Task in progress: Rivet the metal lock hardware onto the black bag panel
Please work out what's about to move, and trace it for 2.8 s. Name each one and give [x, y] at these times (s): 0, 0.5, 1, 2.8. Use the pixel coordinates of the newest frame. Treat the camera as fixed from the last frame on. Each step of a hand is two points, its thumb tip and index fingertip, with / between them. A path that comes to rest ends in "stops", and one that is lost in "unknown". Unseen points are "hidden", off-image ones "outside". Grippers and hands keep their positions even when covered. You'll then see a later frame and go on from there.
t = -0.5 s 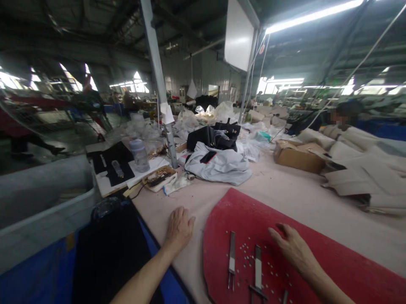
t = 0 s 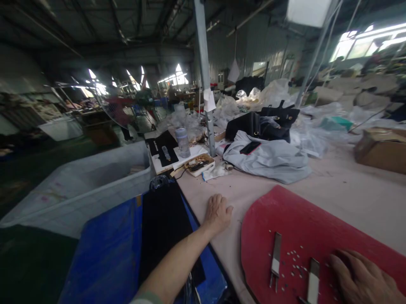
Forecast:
light grey jacket: [268, 158] [268, 158] [266, 160] [287, 187]
left hand: [230, 207]/[227, 204] [226, 188]/[224, 189] [239, 145]/[230, 143] [292, 176]/[290, 167]

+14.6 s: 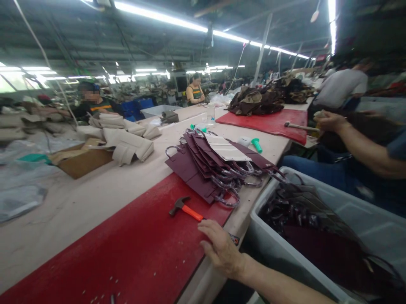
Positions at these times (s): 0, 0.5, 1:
right hand: [204, 242]/[197, 229] [243, 208]/[240, 202] outside

